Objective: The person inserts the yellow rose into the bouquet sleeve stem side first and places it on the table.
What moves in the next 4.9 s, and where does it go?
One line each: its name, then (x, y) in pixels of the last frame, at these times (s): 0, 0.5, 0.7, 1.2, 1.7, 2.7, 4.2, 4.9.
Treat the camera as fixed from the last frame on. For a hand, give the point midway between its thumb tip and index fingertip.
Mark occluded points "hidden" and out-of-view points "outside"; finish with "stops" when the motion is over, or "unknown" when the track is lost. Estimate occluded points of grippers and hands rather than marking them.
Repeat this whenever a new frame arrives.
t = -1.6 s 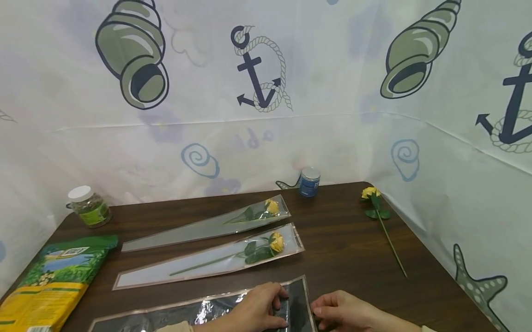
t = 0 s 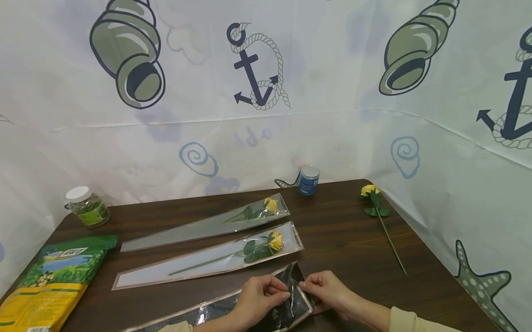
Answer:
yellow rose with stem: (382, 222) (382, 222) (382, 222) (382, 222) (373, 222) (340, 229) (315, 245) (313, 250)
left hand: (282, 292) (279, 287) (279, 287) (280, 289) (280, 290) (281, 287) (283, 283) (282, 281)

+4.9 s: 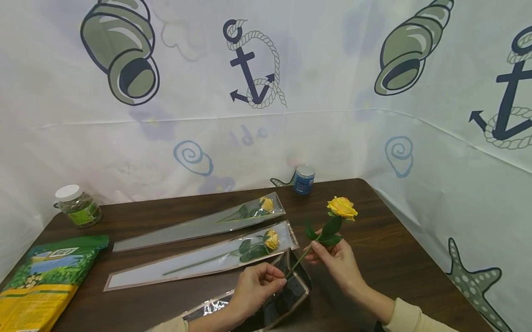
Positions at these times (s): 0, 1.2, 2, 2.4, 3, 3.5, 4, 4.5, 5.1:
black bouquet sleeve: (213, 309) (214, 305) (215, 303) (213, 302) (209, 299) (207, 296) (207, 297) (207, 297) (199, 303)
yellow rose with stem: (309, 249) (291, 270) (284, 273) (280, 276) (272, 280) (263, 282) (257, 286) (248, 294) (247, 299)
left hand: (278, 280) (280, 271) (281, 270) (281, 270) (280, 267) (281, 265) (279, 266) (281, 268) (262, 285)
right hand: (306, 238) (305, 245) (308, 241) (312, 237) (304, 250) (300, 252) (300, 258) (292, 276) (294, 286)

